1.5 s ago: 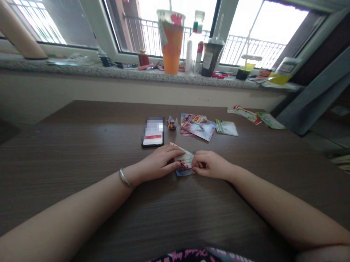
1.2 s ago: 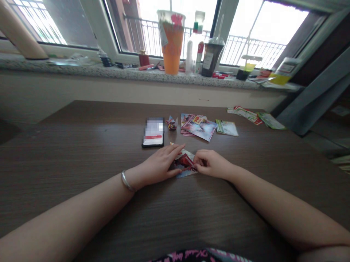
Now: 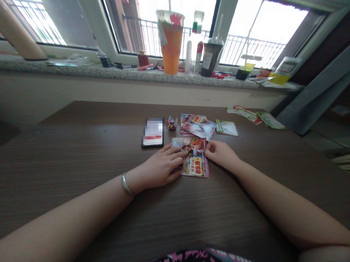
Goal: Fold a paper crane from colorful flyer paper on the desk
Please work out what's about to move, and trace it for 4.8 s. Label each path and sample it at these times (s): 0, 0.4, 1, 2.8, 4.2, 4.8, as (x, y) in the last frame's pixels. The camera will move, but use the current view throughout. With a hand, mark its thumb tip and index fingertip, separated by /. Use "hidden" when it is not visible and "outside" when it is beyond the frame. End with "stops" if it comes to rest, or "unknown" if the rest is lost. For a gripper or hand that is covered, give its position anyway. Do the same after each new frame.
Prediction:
colorful square flyer paper with red-bordered white back: (190, 156) (189, 156) (186, 159) (187, 170) (192, 170) (193, 168)
left hand: (181, 173)/(187, 165) (183, 178)/(192, 159) (184, 181)/(187, 164) (180, 174)/(184, 156) (183, 174)/(192, 161) (184, 173)/(190, 162)
right hand: (204, 152)/(209, 154) (203, 154)/(208, 155) (197, 165)/(190, 161) unknown

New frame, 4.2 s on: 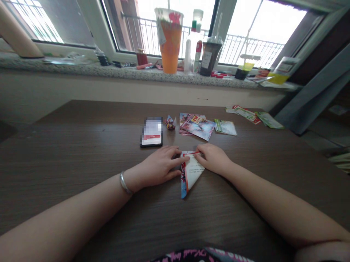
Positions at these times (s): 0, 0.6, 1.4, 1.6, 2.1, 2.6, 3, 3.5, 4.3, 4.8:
colorful square flyer paper with red-bordered white back: (191, 169) (191, 167) (181, 168) (180, 169) (179, 171) (181, 173) (182, 174) (187, 176) (184, 160) (177, 162)
left hand: (181, 172)/(190, 159) (183, 171)/(189, 160) (178, 157)/(175, 153) (178, 155)/(175, 152) (177, 160)/(173, 154) (178, 162)/(173, 156) (178, 161)/(175, 155) (180, 160)/(179, 157) (180, 157)/(181, 146) (175, 153)/(177, 151)
right hand: (196, 155)/(198, 156) (195, 153)/(195, 151) (189, 169)/(181, 157) (188, 170)/(180, 157) (186, 172)/(180, 159) (186, 172)/(179, 158) (187, 170)/(180, 156) (191, 158)/(184, 153) (195, 152)/(192, 150) (193, 161)/(186, 160)

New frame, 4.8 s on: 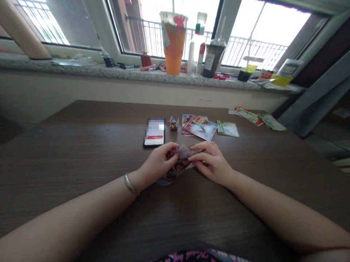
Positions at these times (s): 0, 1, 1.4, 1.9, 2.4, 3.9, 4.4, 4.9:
colorful square flyer paper with red-bordered white back: (181, 163) (180, 166) (183, 164) (184, 167) (185, 168) (185, 169) (184, 165) (184, 165)
left hand: (179, 154)/(181, 152) (175, 154)/(179, 149) (177, 156)/(182, 151) (180, 153)/(184, 152) (184, 156)/(188, 154) (189, 158)/(186, 158) (185, 152)/(182, 156) (185, 153)/(182, 155)
right hand: (196, 162)/(190, 161) (196, 168)/(190, 171) (197, 163)/(197, 166) (193, 160)/(191, 160) (191, 155)/(189, 149) (190, 157)/(192, 160) (192, 153)/(192, 155) (193, 154)/(192, 156)

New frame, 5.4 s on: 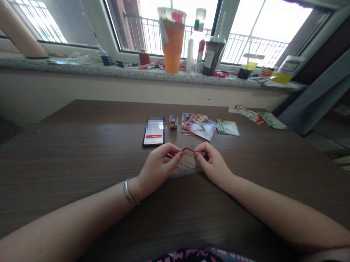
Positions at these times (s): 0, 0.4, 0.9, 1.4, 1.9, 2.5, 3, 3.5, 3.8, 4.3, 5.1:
left hand: (183, 154)/(181, 156) (181, 156)/(182, 155) (186, 156)/(183, 158) (180, 150)/(176, 154) (179, 153)/(178, 153) (175, 153)/(175, 155) (174, 152)/(174, 154) (173, 152)/(173, 154) (172, 152)/(172, 154) (171, 153)/(171, 155) (180, 166)/(185, 169)
right hand: (195, 154)/(195, 155) (194, 157)/(195, 159) (195, 155)/(196, 158) (192, 161)/(188, 155) (195, 154)/(192, 154) (191, 165)/(187, 166) (188, 168)/(184, 168) (189, 168)/(187, 169) (189, 169)/(189, 169) (189, 170)/(189, 170) (192, 171)/(188, 172)

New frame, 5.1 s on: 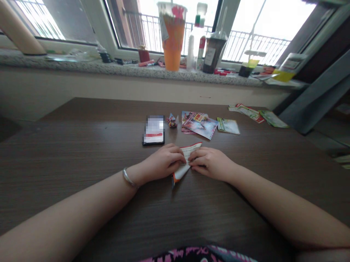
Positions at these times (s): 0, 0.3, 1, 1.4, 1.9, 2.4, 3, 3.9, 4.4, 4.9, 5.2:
colorful square flyer paper with red-bordered white back: (184, 159) (185, 159) (186, 157) (187, 157) (186, 155) (187, 152) (187, 153) (187, 154) (188, 154) (187, 153) (187, 149)
left hand: (181, 163)/(186, 166) (185, 169)/(188, 166) (183, 169)/(191, 165) (184, 169)/(189, 170) (185, 175)/(184, 179) (179, 168)/(186, 169) (175, 165)/(183, 167) (164, 161)/(170, 171) (162, 160)/(167, 171) unknown

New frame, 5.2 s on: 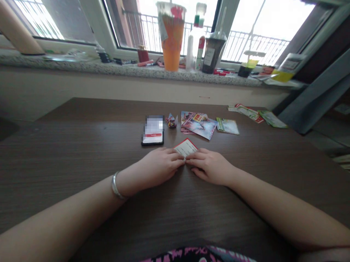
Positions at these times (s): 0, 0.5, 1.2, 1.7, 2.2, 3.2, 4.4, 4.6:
colorful square flyer paper with red-bordered white back: (185, 150) (185, 149) (186, 151) (187, 151) (187, 151) (188, 152) (192, 153) (190, 154)
left hand: (179, 168)/(185, 166) (179, 167)/(186, 164) (178, 168)/(184, 165) (178, 168)/(185, 164) (178, 168)/(184, 164) (178, 168)/(184, 164) (178, 167)/(185, 160) (177, 164)/(184, 147)
right hand: (193, 170)/(186, 164) (193, 165)/(186, 162) (200, 161)/(194, 164) (207, 161)/(201, 165) (212, 160)/(207, 166) (219, 160)/(219, 166) (200, 150)/(196, 145) (199, 153)/(196, 148)

